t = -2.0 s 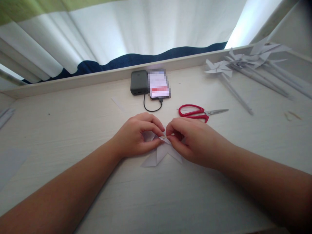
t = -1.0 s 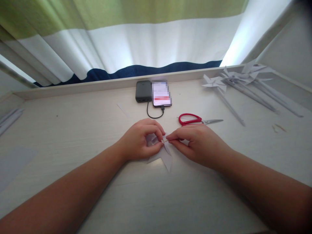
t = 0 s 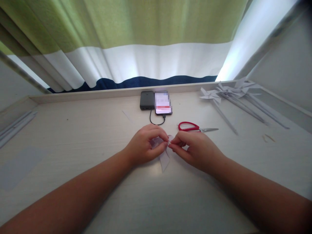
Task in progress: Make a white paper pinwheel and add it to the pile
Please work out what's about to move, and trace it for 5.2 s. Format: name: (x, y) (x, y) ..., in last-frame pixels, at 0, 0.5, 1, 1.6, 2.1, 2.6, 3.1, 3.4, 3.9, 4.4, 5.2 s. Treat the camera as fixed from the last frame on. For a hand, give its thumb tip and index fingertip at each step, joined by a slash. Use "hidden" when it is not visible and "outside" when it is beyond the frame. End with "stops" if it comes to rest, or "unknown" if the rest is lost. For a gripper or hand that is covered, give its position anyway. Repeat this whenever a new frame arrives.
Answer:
white paper pinwheel head: (165, 150) (165, 152) (164, 151) (164, 141) (167, 142) (169, 144) (170, 145) (170, 147) stops
left hand: (165, 145)/(170, 144) (167, 145)/(168, 145) (167, 143)/(170, 143) (157, 140)/(160, 134) (163, 139)/(165, 139) (165, 142)/(167, 139) (166, 143)/(169, 139) (168, 145)/(170, 141) (168, 145)/(171, 142) stops
right hand: (173, 146)/(175, 147) (174, 150)/(169, 143) (176, 147)/(172, 145) (178, 144)/(176, 144) (177, 142)/(174, 143) (177, 142)/(175, 142) (177, 142)/(176, 144) (177, 143)/(176, 145) stops

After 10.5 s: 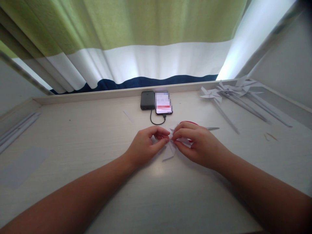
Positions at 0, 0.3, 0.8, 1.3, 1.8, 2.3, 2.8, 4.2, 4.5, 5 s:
white paper pinwheel head: (170, 143) (170, 144) (170, 145) (164, 137) (165, 141) (167, 144) (166, 145) (167, 145) stops
left hand: (169, 140)/(170, 135) (169, 139)/(170, 136) (169, 144)/(171, 140) (150, 130)/(158, 129) (161, 139)/(164, 137) (163, 141)/(160, 143) (164, 142)/(165, 144) (164, 143)/(165, 145) (165, 143)/(166, 144) (167, 143)/(166, 144)

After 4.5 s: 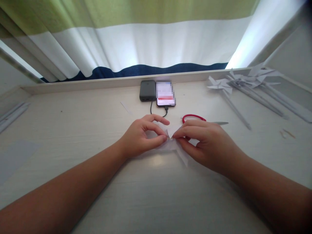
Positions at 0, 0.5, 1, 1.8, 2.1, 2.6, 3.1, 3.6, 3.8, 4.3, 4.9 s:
white paper pinwheel head: (170, 142) (170, 142) (171, 141) (170, 140) (171, 139) (172, 138) (172, 140) (169, 138) (168, 139) (168, 137) (168, 130)
left hand: (166, 139)/(167, 140) (168, 139)/(168, 140) (169, 140)/(169, 139) (166, 135)/(167, 137) (168, 136)/(167, 137) (168, 134)/(168, 136) (169, 135)/(169, 136) (166, 132)/(165, 134) (164, 131)/(163, 132) (164, 131)/(161, 124) (167, 129)/(167, 129)

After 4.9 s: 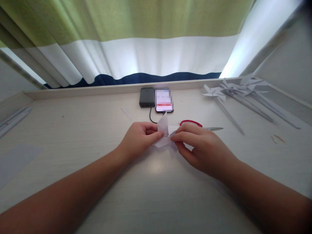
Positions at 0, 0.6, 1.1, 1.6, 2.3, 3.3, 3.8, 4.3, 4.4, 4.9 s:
white paper pinwheel head: (167, 135) (168, 136) (169, 137) (172, 139) (171, 139) (170, 141) (171, 142) stops
left hand: (166, 134)/(166, 134) (167, 137)/(162, 139) (168, 137)/(160, 140) (171, 139)/(167, 140) (169, 141)/(167, 125) (168, 143)/(165, 143) (170, 142)/(168, 140) (171, 142)/(170, 139) stops
right hand: (179, 143)/(171, 142) (179, 141)/(174, 143) (179, 141)/(175, 144) (180, 141)/(177, 146) (179, 142)/(175, 144) (181, 139)/(177, 140) (182, 139)/(177, 142) stops

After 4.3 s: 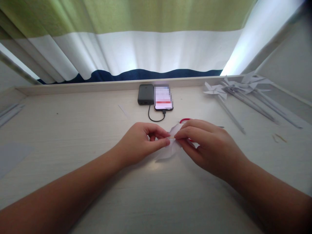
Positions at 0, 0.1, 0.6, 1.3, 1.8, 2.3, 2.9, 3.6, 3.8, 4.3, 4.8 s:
white paper pinwheel head: (172, 142) (172, 142) (172, 143) (172, 145) (172, 145) (169, 146) (170, 145) (161, 161) (160, 167) (160, 178) (160, 177)
left hand: (171, 141)/(169, 138) (171, 141)/(170, 138) (172, 142)/(172, 139) (173, 144)/(175, 142) (171, 151)/(174, 139) (167, 147)/(167, 138) (165, 138)/(169, 135) (167, 152)/(176, 144) (164, 162)/(174, 152) (154, 171)/(158, 170) (154, 158)/(161, 156)
right hand: (181, 139)/(177, 141) (181, 139)/(177, 140) (181, 139)/(177, 142) (181, 142)/(177, 145) (180, 142)/(176, 143) (178, 143)/(173, 142) (177, 144)/(173, 146) (172, 165)/(170, 169) (171, 170)/(168, 173) (168, 173)/(166, 178) (170, 171)/(166, 175)

